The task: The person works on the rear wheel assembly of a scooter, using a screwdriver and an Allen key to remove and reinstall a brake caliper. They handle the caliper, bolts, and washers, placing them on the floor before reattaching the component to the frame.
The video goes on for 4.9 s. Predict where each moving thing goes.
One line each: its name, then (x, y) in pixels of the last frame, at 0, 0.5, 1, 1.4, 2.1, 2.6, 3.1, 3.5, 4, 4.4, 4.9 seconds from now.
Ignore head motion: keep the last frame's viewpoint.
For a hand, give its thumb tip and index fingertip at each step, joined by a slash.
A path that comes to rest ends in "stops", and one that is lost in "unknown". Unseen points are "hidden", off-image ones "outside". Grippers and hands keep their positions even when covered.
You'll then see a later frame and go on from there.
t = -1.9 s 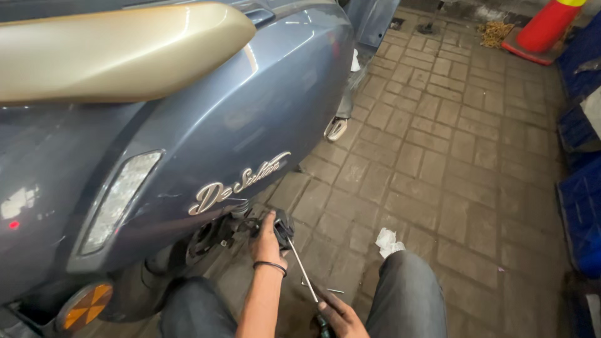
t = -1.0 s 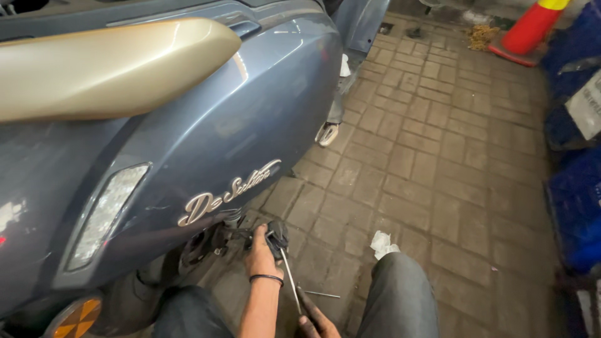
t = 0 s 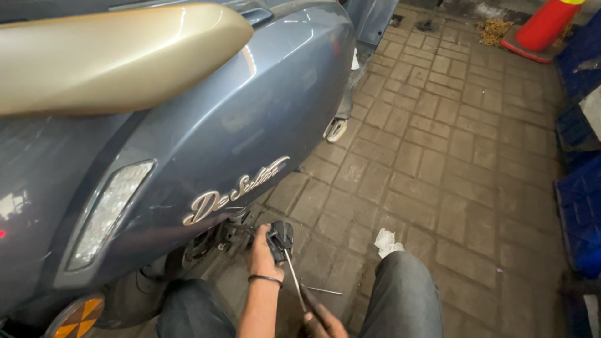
black-handled screwdriver: (300, 297) (290, 303) (292, 301) (289, 301) (307, 302) (309, 299) (295, 301) (304, 301) (326, 315) (357, 274) (369, 273)
black brake caliper: (280, 240) (277, 242) (276, 239) (276, 241) (273, 234) (273, 229) (277, 235) (275, 234) (269, 260) (253, 279) (245, 291)
left hand: (267, 224)/(270, 229) (261, 226)/(265, 229) (257, 225)/(265, 228) (257, 224)/(265, 229) (259, 216)/(270, 219) (257, 217)/(270, 215) (257, 220)/(266, 223) (258, 221)/(269, 221) (248, 242)/(264, 241) (237, 251)/(254, 255) (218, 255)/(250, 258)
right hand: (307, 319)/(304, 294) (294, 318)/(296, 295) (295, 319)/(295, 293) (291, 315)/(293, 293) (308, 297)/(300, 280) (314, 305)/(306, 289) (295, 313)/(297, 292) (308, 310)/(305, 286) (347, 322)/(338, 306) (372, 280)/(363, 269) (269, 300)/(232, 270)

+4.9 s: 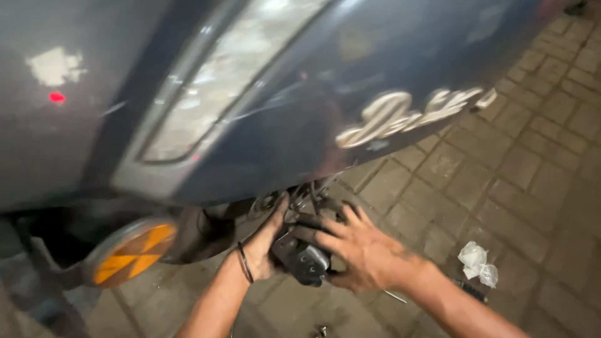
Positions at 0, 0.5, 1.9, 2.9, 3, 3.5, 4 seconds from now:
black brake caliper: (302, 255) (279, 230) (237, 216) (245, 209) (245, 210) (268, 201) (260, 192)
left hand: (278, 200)/(311, 216) (247, 232)/(260, 229) (209, 259)/(205, 235) (263, 223)/(243, 203) (267, 223)/(251, 206) (285, 226)/(257, 171) (264, 195)/(247, 183)
right hand: (333, 277)/(297, 224) (283, 265)/(289, 200) (254, 217)/(271, 187) (236, 216)/(257, 185) (242, 214)/(260, 187) (269, 197)/(279, 179) (322, 191)/(331, 186)

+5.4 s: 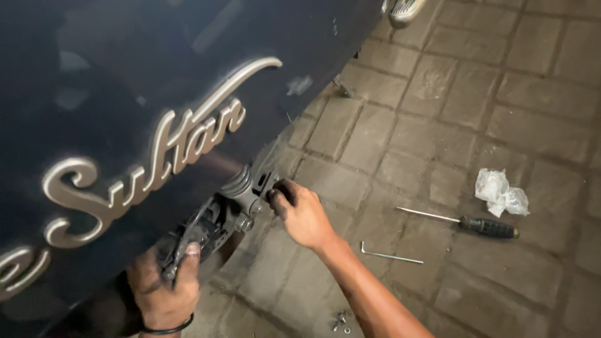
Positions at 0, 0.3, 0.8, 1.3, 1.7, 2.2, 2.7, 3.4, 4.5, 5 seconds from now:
black brake caliper: (186, 244) (188, 243) (189, 227) (195, 226) (189, 222) (182, 231) (199, 266) (194, 269) (202, 251) (161, 252)
left hand: (194, 249)/(172, 242) (196, 268)/(193, 255) (191, 232)/(160, 218) (200, 236)/(173, 209) (196, 229)/(173, 200) (201, 236)/(169, 207) (169, 318)/(163, 240) (177, 314)/(150, 246) (186, 284)/(162, 231) (156, 267)/(123, 252)
right hand: (275, 195)/(273, 197) (277, 195)/(276, 198) (279, 194)/(279, 193) (280, 194)/(279, 195) (282, 194)/(283, 198) (253, 218)/(267, 189) (210, 293)/(215, 213) (222, 268)/(227, 191) (203, 296)/(211, 193) (169, 279)/(138, 235)

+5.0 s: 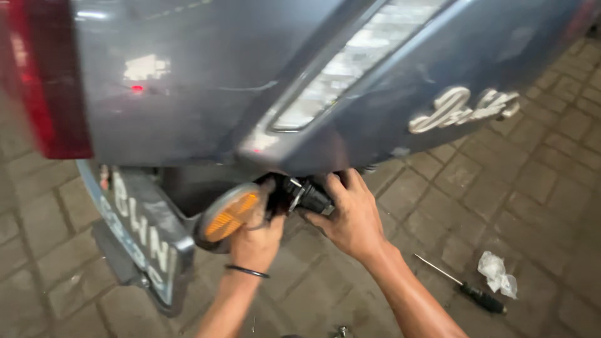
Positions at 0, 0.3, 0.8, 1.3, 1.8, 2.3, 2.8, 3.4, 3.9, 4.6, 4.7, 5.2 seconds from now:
black brake caliper: (305, 195) (303, 194) (294, 200) (293, 202) (296, 204) (304, 199) (297, 206) (305, 224) (302, 194) (292, 187) (303, 186) (308, 188)
left hand: (282, 208)/(269, 186) (284, 219)/(280, 206) (290, 224)/(290, 220) (296, 229)/(291, 221) (298, 217)/(285, 226) (295, 220)/(290, 217) (292, 219)/(283, 204) (309, 221)/(305, 218) (303, 218)/(295, 195) (305, 223)/(275, 176) (322, 214)/(283, 174) (334, 219)/(299, 169)
right hand: (307, 216)/(315, 172) (303, 212)/(310, 175) (302, 206)/(300, 189) (314, 215)/(298, 188) (314, 213)/(308, 196) (315, 206)/(295, 178) (328, 221)/(299, 195) (313, 218)/(303, 202) (309, 214)/(298, 195) (367, 274)/(370, 256) (383, 292)/(383, 277) outside/(349, 323)

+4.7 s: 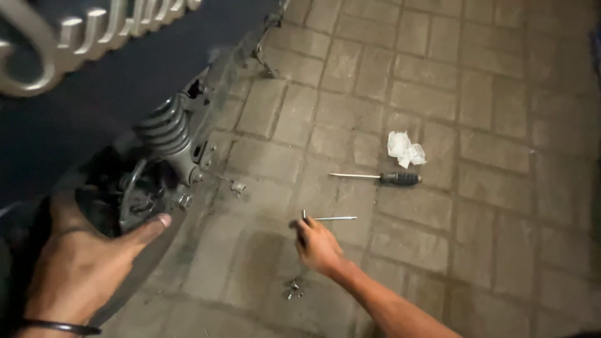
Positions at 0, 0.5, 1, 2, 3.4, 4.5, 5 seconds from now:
small silver bolts and washers: (294, 290) (295, 290) (300, 275) (296, 263) (277, 186) (275, 193) (279, 188)
left hand: (158, 228)/(75, 207) (165, 232)/(82, 194) (300, 277)/(294, 267) (296, 266)/(288, 261) (273, 186)/(276, 182) (260, 189)/(272, 182) (274, 195)/(275, 177)
right hand: (299, 240)/(293, 226) (298, 290)/(289, 278) (310, 230)/(304, 229) (310, 251)/(305, 249) (291, 183)/(283, 180) (297, 174)/(292, 169) (290, 193)/(281, 180)

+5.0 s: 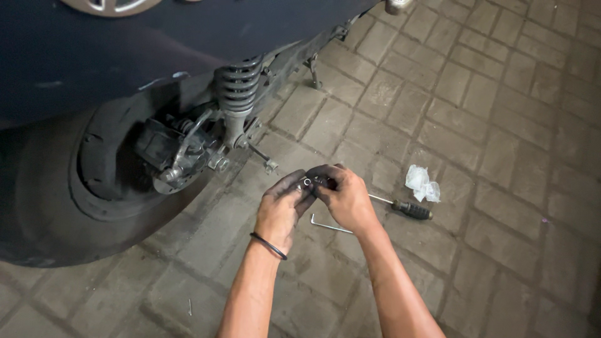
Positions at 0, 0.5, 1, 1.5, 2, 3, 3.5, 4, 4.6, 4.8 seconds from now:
small silver bolts and washers: (307, 183) (309, 182) (310, 180) (309, 180) (290, 206) (299, 196) (300, 183) (300, 186) (291, 200) (278, 206)
left hand: (299, 189)/(304, 173) (308, 189)/(314, 171) (311, 183)/(306, 174) (303, 178)/(299, 175) (295, 209)/(290, 205) (296, 198)/(295, 198) (290, 184)/(291, 183) (292, 184)/(292, 182) (284, 197)/(284, 200) (265, 203)/(271, 207)
right hand: (317, 190)/(313, 175) (313, 179)/(314, 174) (319, 179)/(313, 173) (312, 183)/(308, 178) (339, 179)/(333, 177) (305, 199)/(303, 197) (310, 186)/(300, 178) (308, 187)/(301, 179) (300, 201)/(296, 193) (290, 204)/(287, 194)

